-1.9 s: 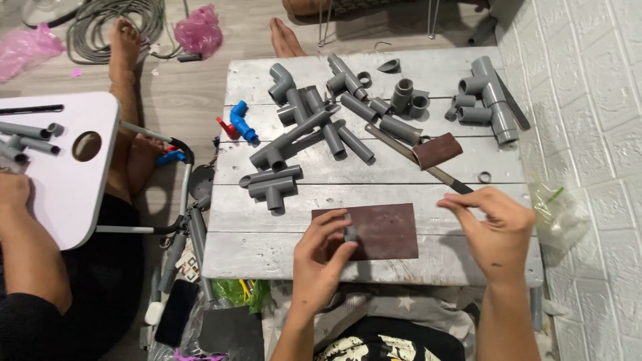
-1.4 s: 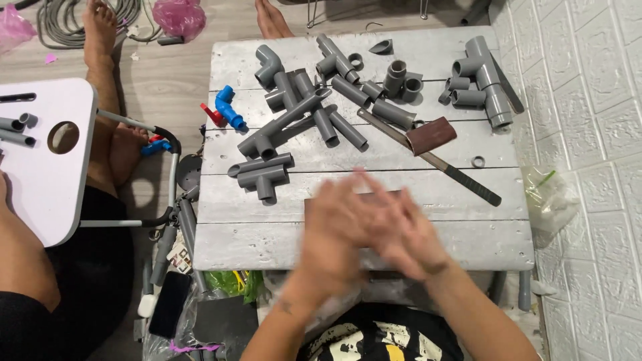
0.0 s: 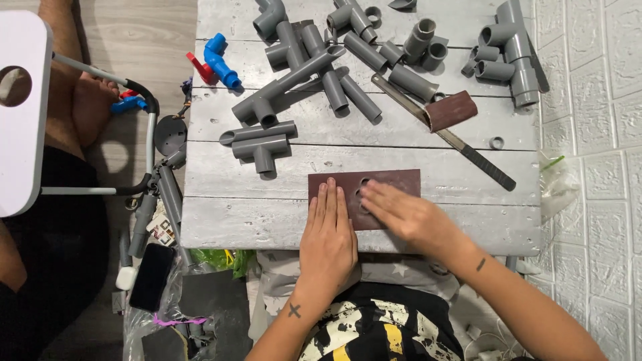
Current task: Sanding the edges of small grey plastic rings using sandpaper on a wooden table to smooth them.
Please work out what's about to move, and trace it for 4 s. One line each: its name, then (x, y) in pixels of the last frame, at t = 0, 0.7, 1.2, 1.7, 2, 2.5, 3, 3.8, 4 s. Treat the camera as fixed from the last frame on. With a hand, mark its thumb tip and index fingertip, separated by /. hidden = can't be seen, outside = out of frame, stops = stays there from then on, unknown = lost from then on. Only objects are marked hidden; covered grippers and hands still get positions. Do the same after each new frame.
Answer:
cluster of joined grey plastic rings: (365, 193) (382, 194) (375, 193) (391, 197) (392, 201) (392, 199) hidden hidden hidden
right hand: (383, 204)/(363, 198) (395, 206)/(379, 198) (389, 204)/(373, 198) (386, 223)/(378, 197) (398, 226)/(379, 204) (401, 220)/(381, 201) (397, 212)/(378, 194) (372, 224)/(355, 208) (379, 211)/(362, 193)

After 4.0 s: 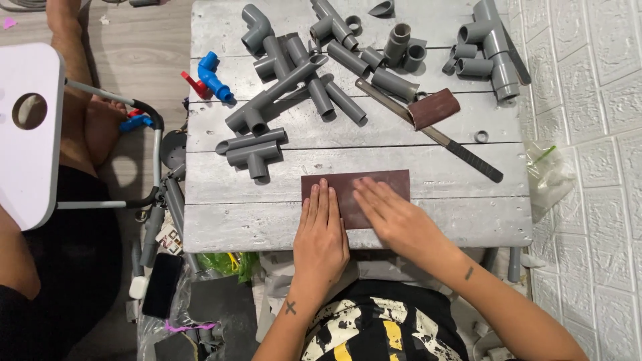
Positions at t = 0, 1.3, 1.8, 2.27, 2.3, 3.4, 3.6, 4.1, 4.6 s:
cluster of joined grey plastic rings: hidden (362, 199) (370, 201) hidden hidden (387, 202) (389, 200) (396, 196) (402, 192)
right hand: (372, 207)/(354, 191) (372, 231)/(354, 205) (368, 230)/(365, 199) (378, 226)/(355, 202) (373, 225)/(351, 200) (370, 249)/(382, 198) (364, 254)/(369, 201) (369, 249)/(372, 199) (410, 211)/(402, 179)

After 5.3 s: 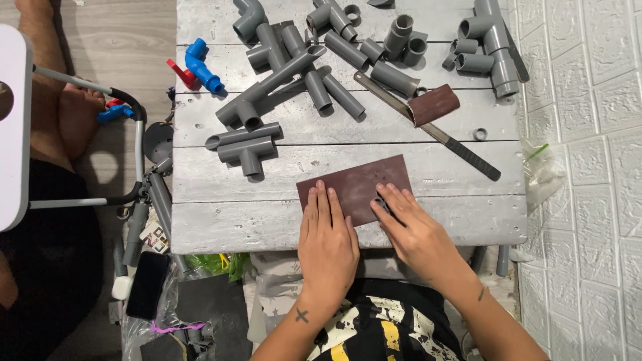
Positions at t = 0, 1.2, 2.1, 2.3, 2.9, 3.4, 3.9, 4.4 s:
cluster of joined grey plastic rings: (385, 204) (378, 179) (369, 185) (369, 186) (370, 189) (383, 194) (382, 190) (374, 161)
flat maroon sandpaper sheet: (355, 193) (354, 186) (346, 178) (348, 176) (350, 170) (357, 193) (357, 188) (356, 187)
left hand: (346, 217)/(331, 190) (343, 203)/(356, 172) (348, 179)/(349, 171) (348, 175)/(351, 168) (352, 181)/(351, 164) (366, 219)/(348, 163) (372, 221)/(347, 166) (370, 221)/(343, 167)
right hand: (380, 221)/(366, 200) (387, 197)/(374, 180) (372, 188)/(360, 179) (371, 185)/(361, 176) (373, 191)/(364, 178) (386, 210)/(384, 181) (377, 213)/(367, 194) (371, 183)/(359, 165)

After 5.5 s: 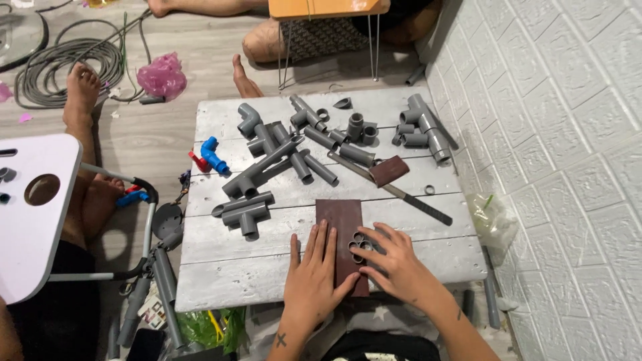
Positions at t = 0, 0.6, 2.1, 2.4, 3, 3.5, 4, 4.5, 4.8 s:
right hand: (364, 271)/(352, 252) (365, 273)/(356, 257) (359, 254)/(348, 235) (364, 265)/(352, 247) (369, 274)/(357, 255) (377, 273)/(359, 255) (366, 269)/(355, 249) (366, 268)/(351, 242) (365, 275)/(354, 247)

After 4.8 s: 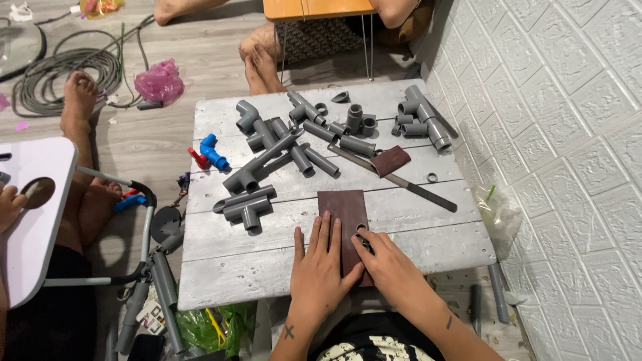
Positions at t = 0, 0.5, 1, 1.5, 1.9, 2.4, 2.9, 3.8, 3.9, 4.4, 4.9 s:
cluster of joined grey plastic rings: (364, 238) (360, 230) (353, 224) (354, 228) (354, 237) (356, 239) (354, 233) (356, 227) (355, 222) (362, 240) (355, 218)
flat maroon sandpaper sheet: (344, 238) (345, 238) (344, 238) (345, 237) (344, 236) (345, 233) (345, 234) (344, 228) stops
left hand: (360, 264)/(332, 221) (362, 266)/(330, 223) (364, 266)/(330, 223) (364, 268)/(331, 223) (361, 267)/(332, 223) (362, 267)/(323, 219) (359, 268)/(325, 222) (355, 260)/(335, 235) stops
right hand: (369, 268)/(355, 239) (372, 271)/(350, 229) (355, 251)/(339, 221) (358, 256)/(344, 227) (357, 257)/(342, 234) (362, 258)/(345, 239) (356, 248)/(342, 231) (364, 248)/(343, 225) (362, 252)/(345, 222) (366, 267)/(353, 239) (359, 247)/(344, 216)

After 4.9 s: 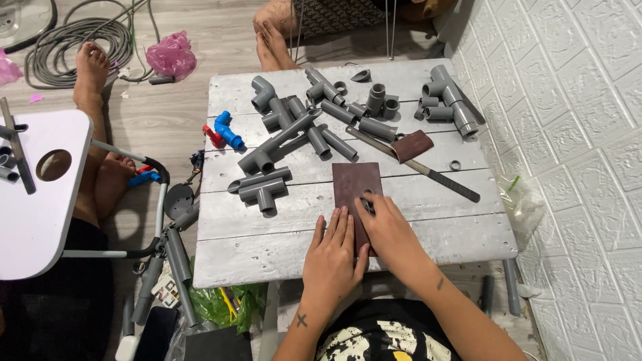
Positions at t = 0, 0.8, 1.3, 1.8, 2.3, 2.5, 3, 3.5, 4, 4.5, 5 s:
cluster of joined grey plastic rings: (369, 203) (374, 227) (363, 198) (366, 221) (370, 226) (372, 229) (376, 234) (371, 249) (382, 271) (371, 260) (370, 250)
left hand: (365, 244)/(348, 217) (366, 248)/(347, 218) (365, 248)/(345, 220) (366, 249)/(346, 220) (364, 250)/(349, 219) (357, 258)/(348, 219) (368, 252)/(348, 223) (349, 265)/(349, 234) (364, 291)/(359, 260) (383, 278)/(374, 254) (383, 270)/(358, 228)
right hand: (372, 231)/(357, 200) (375, 253)/(365, 227) (366, 222)/(353, 196) (367, 235)/(359, 202) (345, 228)/(349, 191) (344, 240)/(354, 196) (396, 260)/(369, 237) (395, 262)/(369, 228) (406, 276)/(385, 251) (391, 270)/(381, 249) (385, 265)/(380, 248)

